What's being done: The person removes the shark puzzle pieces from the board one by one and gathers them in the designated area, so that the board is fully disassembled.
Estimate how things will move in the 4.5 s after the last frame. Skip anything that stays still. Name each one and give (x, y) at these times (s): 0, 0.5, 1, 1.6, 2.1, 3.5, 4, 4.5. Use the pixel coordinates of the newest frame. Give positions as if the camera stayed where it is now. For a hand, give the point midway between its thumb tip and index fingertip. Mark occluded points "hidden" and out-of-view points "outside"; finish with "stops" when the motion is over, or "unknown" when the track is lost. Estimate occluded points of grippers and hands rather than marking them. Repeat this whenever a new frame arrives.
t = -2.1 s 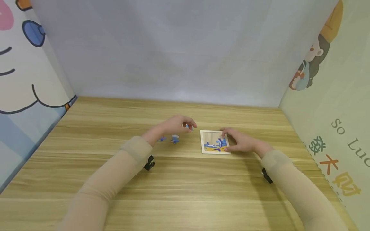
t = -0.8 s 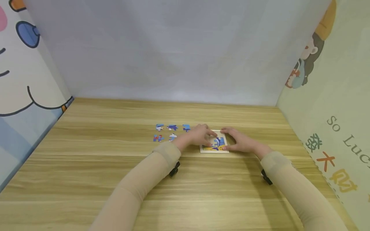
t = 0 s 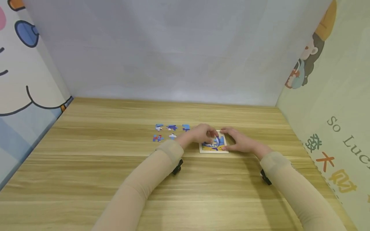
blue and white puzzle piece: (219, 141) (219, 140) (219, 139) (215, 134) (208, 126) (188, 137) (186, 136) (187, 140)
left hand: (211, 138) (212, 137) (212, 136) (207, 130) (201, 124) (182, 135) (181, 135) (185, 133)

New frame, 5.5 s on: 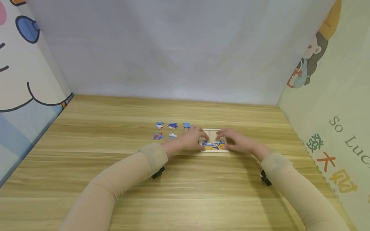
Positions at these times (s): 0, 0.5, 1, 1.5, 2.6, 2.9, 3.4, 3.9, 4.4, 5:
blue and yellow corner puzzle piece: (208, 146) (207, 146) (208, 145) (206, 140) (173, 137) (161, 141) (155, 146) stops
left hand: (204, 143) (203, 144) (203, 141) (202, 136) (171, 132) (160, 136) (155, 141) (156, 140) (172, 130) (199, 132)

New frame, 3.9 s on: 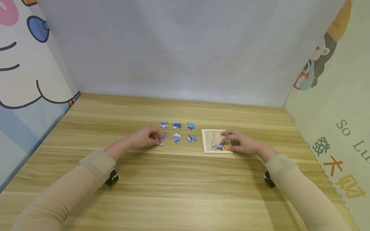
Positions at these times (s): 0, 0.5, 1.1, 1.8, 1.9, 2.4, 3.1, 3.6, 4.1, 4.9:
yellow puzzle piece with shark fin: (217, 147) (217, 147) (217, 147) (217, 147) (217, 147) (218, 147) (218, 146) (218, 142) (211, 136) (190, 136)
left hand: (160, 140) (177, 130) (203, 132) (211, 144) (211, 144) (211, 145) (211, 144) (211, 139) (204, 135) (186, 135)

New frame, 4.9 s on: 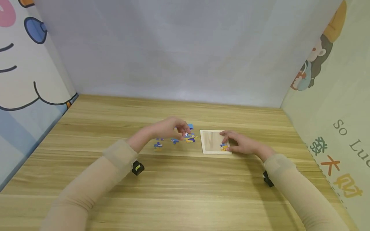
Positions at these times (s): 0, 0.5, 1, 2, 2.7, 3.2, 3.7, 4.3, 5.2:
yellow puzzle piece with shark fin: (189, 137) (177, 144) (173, 149) stops
yellow puzzle piece with red marking: (224, 147) (224, 147) (224, 147) (224, 147) (224, 147) (224, 147) (224, 147) (224, 146) (221, 138)
left hand: (185, 136) (174, 141) (169, 146) (179, 140) (205, 137) (215, 143) (217, 146) (218, 143) (215, 134)

